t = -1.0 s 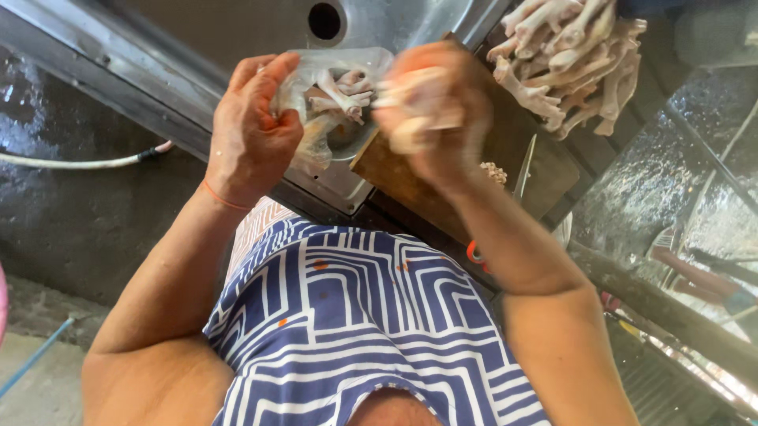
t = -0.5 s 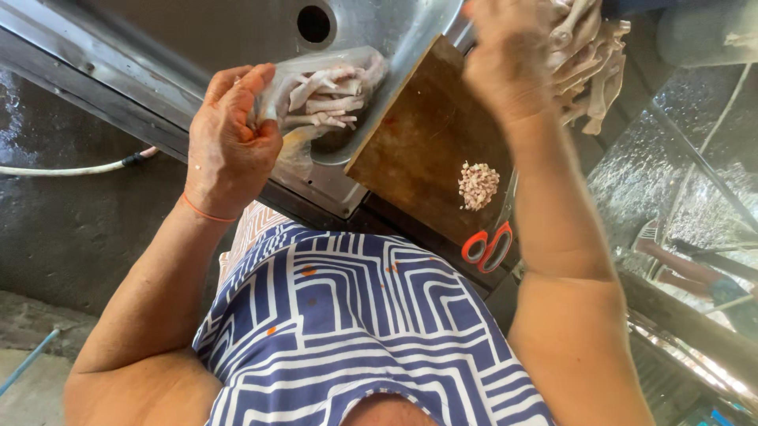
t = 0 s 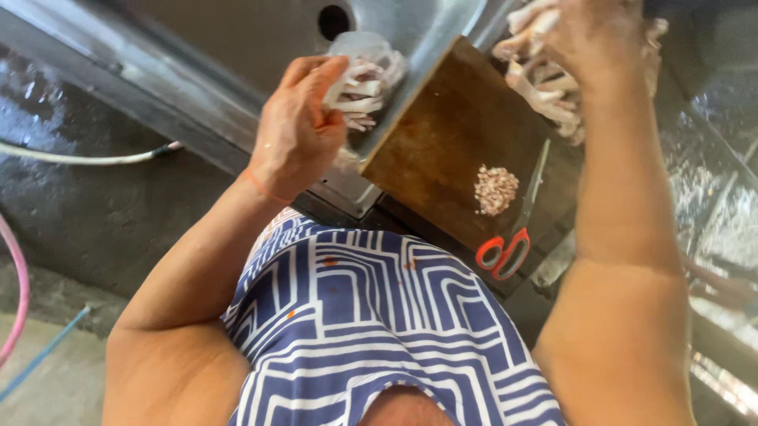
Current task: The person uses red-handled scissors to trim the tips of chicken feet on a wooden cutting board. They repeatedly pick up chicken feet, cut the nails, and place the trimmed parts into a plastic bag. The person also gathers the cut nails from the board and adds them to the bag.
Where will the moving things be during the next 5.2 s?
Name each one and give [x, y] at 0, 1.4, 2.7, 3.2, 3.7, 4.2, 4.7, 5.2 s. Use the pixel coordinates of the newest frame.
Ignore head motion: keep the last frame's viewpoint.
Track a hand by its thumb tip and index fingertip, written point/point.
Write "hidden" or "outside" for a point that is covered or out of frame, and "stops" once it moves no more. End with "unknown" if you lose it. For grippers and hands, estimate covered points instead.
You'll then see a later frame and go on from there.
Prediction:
clear plastic bag: [362, 83] [359, 90] [377, 87] [391, 91] [380, 107] [369, 93] stops
handful of chicken feet: [608, 89] [608, 89] [608, 89] [608, 89] [608, 89] [608, 89] [608, 89] [590, 81]
left hand: [328, 111]/[341, 57] [308, 98]/[310, 53] [302, 85]/[308, 61] [320, 118]/[339, 107] [341, 159]/[363, 144] [305, 154]/[318, 126] [306, 145]/[324, 113] [306, 141]/[324, 112]

